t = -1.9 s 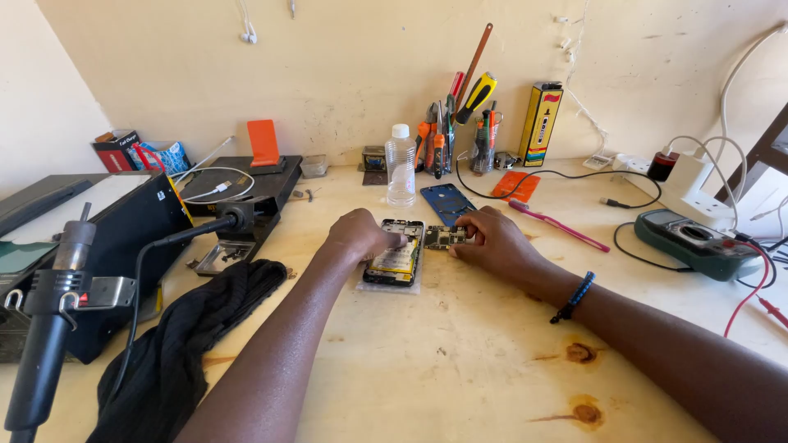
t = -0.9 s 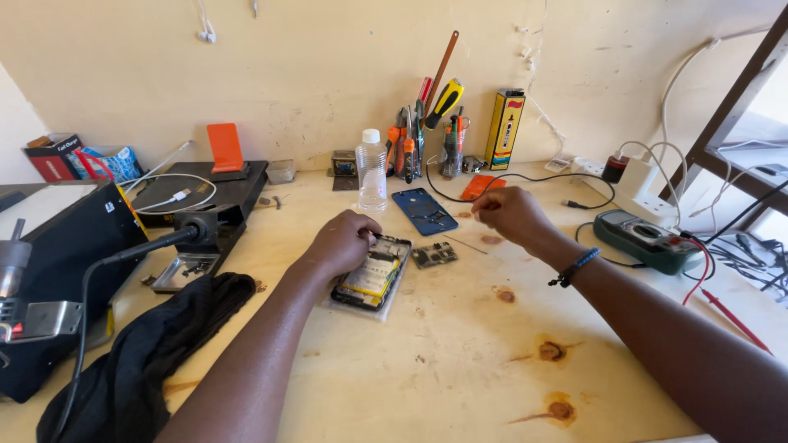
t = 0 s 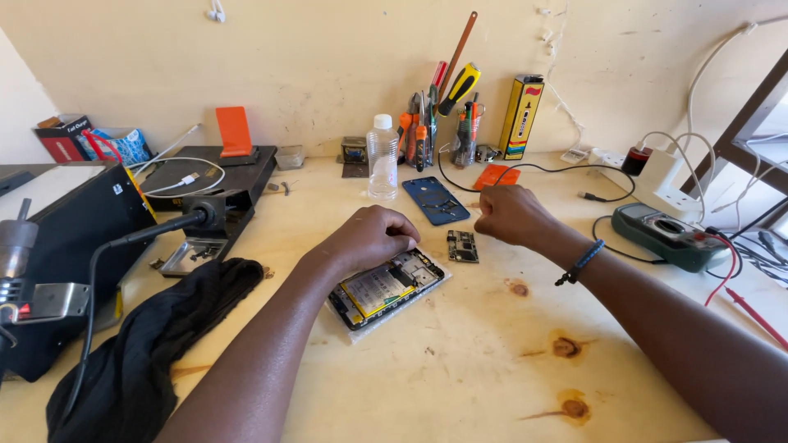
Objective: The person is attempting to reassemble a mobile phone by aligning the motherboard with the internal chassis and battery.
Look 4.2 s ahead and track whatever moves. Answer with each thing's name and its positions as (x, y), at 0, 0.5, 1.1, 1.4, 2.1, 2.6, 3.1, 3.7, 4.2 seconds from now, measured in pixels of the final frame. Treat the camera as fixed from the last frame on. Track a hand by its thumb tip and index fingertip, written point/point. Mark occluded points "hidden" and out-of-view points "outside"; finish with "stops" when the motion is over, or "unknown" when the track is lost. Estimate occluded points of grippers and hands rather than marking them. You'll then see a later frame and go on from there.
left hand: (415, 246)/(420, 241) (414, 227)/(417, 220) (411, 216)/(414, 218) (419, 229)/(422, 230) (413, 254)/(416, 239) (414, 257)/(417, 242) (424, 268)/(426, 253) (431, 267)/(431, 258) (432, 257)/(423, 260)
right hand: (477, 224)/(492, 218) (457, 207)/(445, 210) (437, 226)/(425, 215) (437, 238)/(425, 233) (451, 244)/(436, 251) (450, 241)/(438, 250) (443, 243)/(437, 252) (443, 240)/(434, 252) (452, 241)/(438, 247)

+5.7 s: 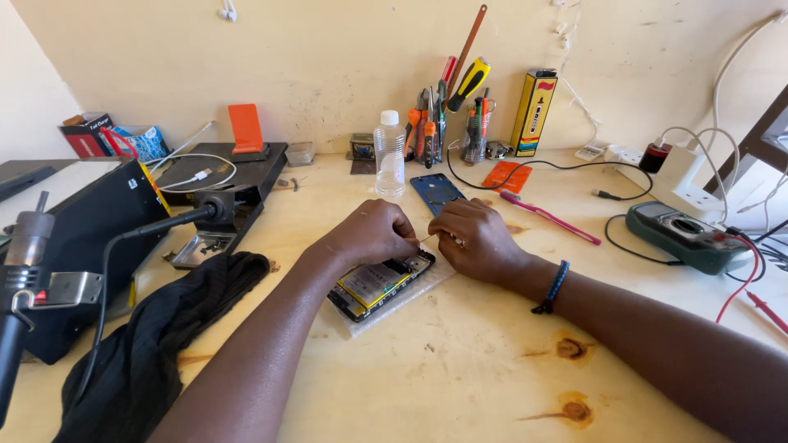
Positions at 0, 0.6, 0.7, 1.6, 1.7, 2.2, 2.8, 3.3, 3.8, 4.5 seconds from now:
open phone chassis with battery: (380, 279) (379, 277) (379, 277) (377, 275) (377, 275) (377, 274) (375, 278) (375, 278) (375, 278) (358, 262)
thin metal needle tool: (426, 237) (428, 233) (428, 233) (429, 231) (430, 231) hidden hidden hidden hidden (506, 216)
tiny black phone component: hidden hidden hidden hidden hidden hidden (410, 220) (418, 204) (413, 201) (406, 195)
clear bubble wrap sheet: (404, 299) (404, 299) (404, 299) (404, 299) (404, 299) (404, 299) (404, 299) (404, 299) (404, 299) (386, 269)
left hand: (424, 250)/(413, 252) (419, 246)/(412, 244) (421, 245)/(412, 243) (418, 240)/(408, 243) (417, 240)/(407, 241) (417, 240)/(406, 240) (409, 216)/(410, 223) (413, 199)/(418, 207) (409, 195)/(413, 203) (401, 194)/(405, 199)
right hand: (441, 228)/(433, 233) (445, 227)/(439, 230) (445, 227)/(437, 230) (446, 226)/(439, 228) (447, 225)/(439, 228) (449, 220)/(441, 220) (452, 221)/(438, 222) (503, 206)/(502, 211) (436, 218)/(434, 220) (418, 229)/(412, 229)

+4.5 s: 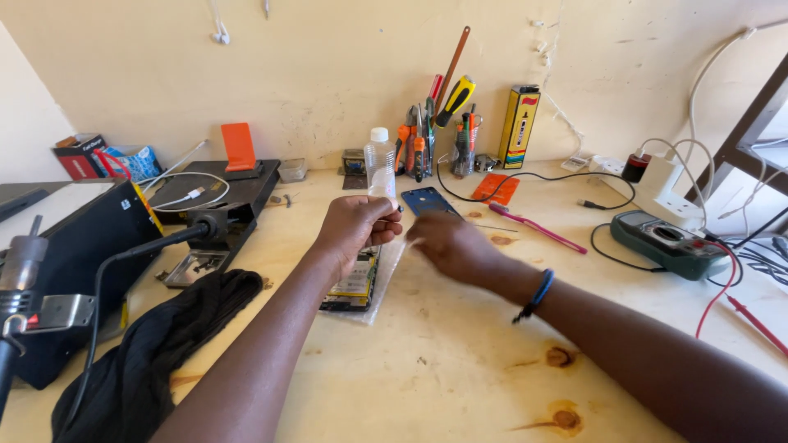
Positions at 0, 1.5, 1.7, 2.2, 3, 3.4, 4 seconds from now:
open phone chassis with battery: (353, 276) (326, 265) stops
pink toothbrush: (538, 228) (478, 231) (468, 233) (470, 227) (451, 227) (451, 228) (460, 226)
tiny black phone component: (399, 209) (420, 241) (421, 242) (423, 243) (428, 237) hidden hidden
clear bubble wrap sheet: (380, 282) (353, 306) (353, 306) (353, 306) hidden hidden hidden
left hand: (394, 208)/(398, 213) (418, 236)/(417, 238) (422, 239)/(421, 239) (422, 240)/(421, 238) (425, 234)/(423, 235) (432, 226)/(431, 228) (432, 234)/(431, 221)
right hand: (412, 242)/(405, 242) (456, 234)/(452, 237) (452, 235)/(449, 236) (456, 226)/(455, 229) (436, 238)/(438, 230) (438, 228)/(437, 229) (445, 224)/(435, 226)

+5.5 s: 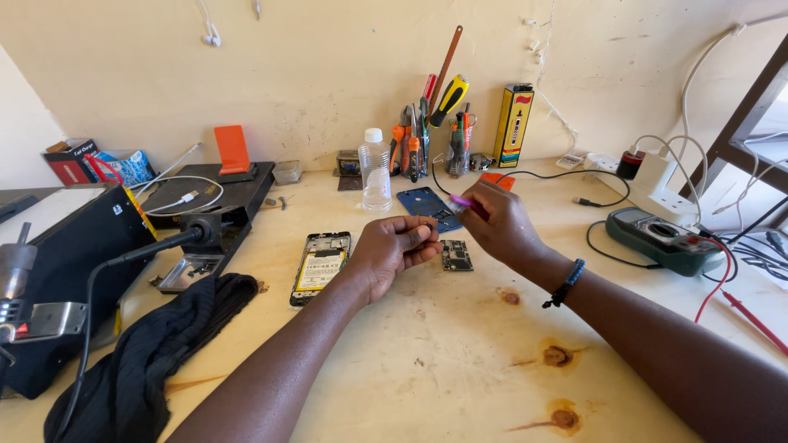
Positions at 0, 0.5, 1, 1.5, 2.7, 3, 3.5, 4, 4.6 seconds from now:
pink toothbrush: (475, 208) (458, 228) (448, 227) (450, 222) (442, 223) (457, 224) (466, 222) hidden hidden
tiny black phone component: (433, 226) hidden hidden hidden hidden hidden (410, 213) (411, 216) (419, 221)
left hand: (427, 230)/(433, 223) (432, 232)/(431, 227) (432, 233)/(436, 231) (421, 225)/(425, 220) (411, 223)/(414, 216) (409, 219)/(411, 211) (405, 215)/(409, 207) (409, 217)/(412, 211) (419, 225)/(425, 214)
right hand: (460, 204)/(461, 209) (441, 224)/(434, 226) (435, 230)/(436, 227) (447, 227)/(442, 227) (434, 219)/(434, 228) (443, 216)/(445, 230) (438, 215)/(441, 226) (493, 215)/(493, 219) (498, 235)/(502, 228)

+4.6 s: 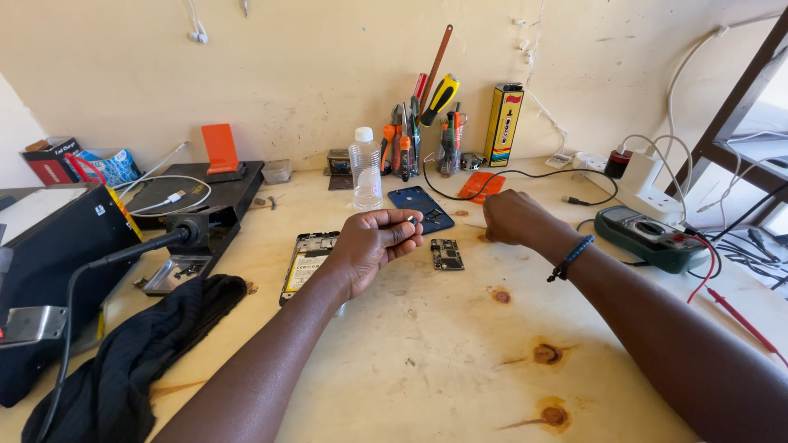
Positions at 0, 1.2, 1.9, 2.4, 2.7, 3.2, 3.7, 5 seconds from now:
right hand: (490, 234)/(495, 227) (482, 217)/(487, 214) (443, 222)/(419, 215) (439, 223)/(419, 218) (440, 222)/(420, 217) (435, 227)/(418, 220) (432, 229)/(415, 222) (439, 222)/(417, 215)

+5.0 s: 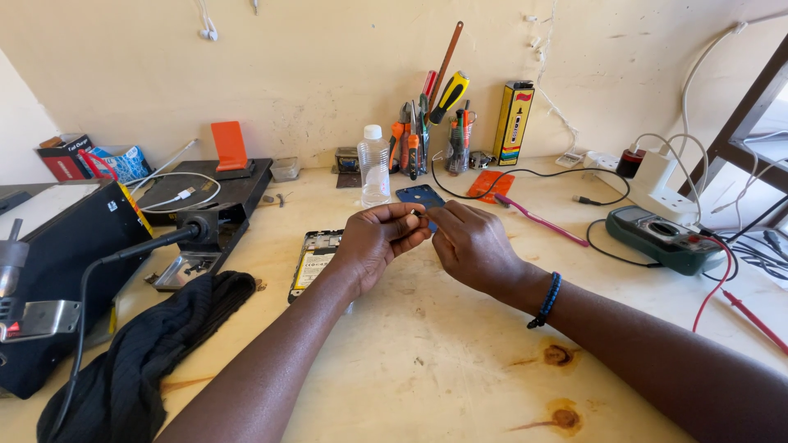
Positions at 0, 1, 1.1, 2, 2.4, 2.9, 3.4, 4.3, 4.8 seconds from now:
pink toothbrush: (542, 220) (542, 220) (542, 220) (542, 220) (542, 220) (542, 220) (542, 220) (530, 203) (474, 222)
right hand: (446, 220)/(424, 213) (435, 224)/(425, 222) (438, 220)/(429, 218) (433, 218)/(432, 215) (430, 218)/(438, 220) (459, 205)/(462, 205) (485, 204)/(487, 199) (510, 197)/(504, 194) (439, 218)/(438, 216)

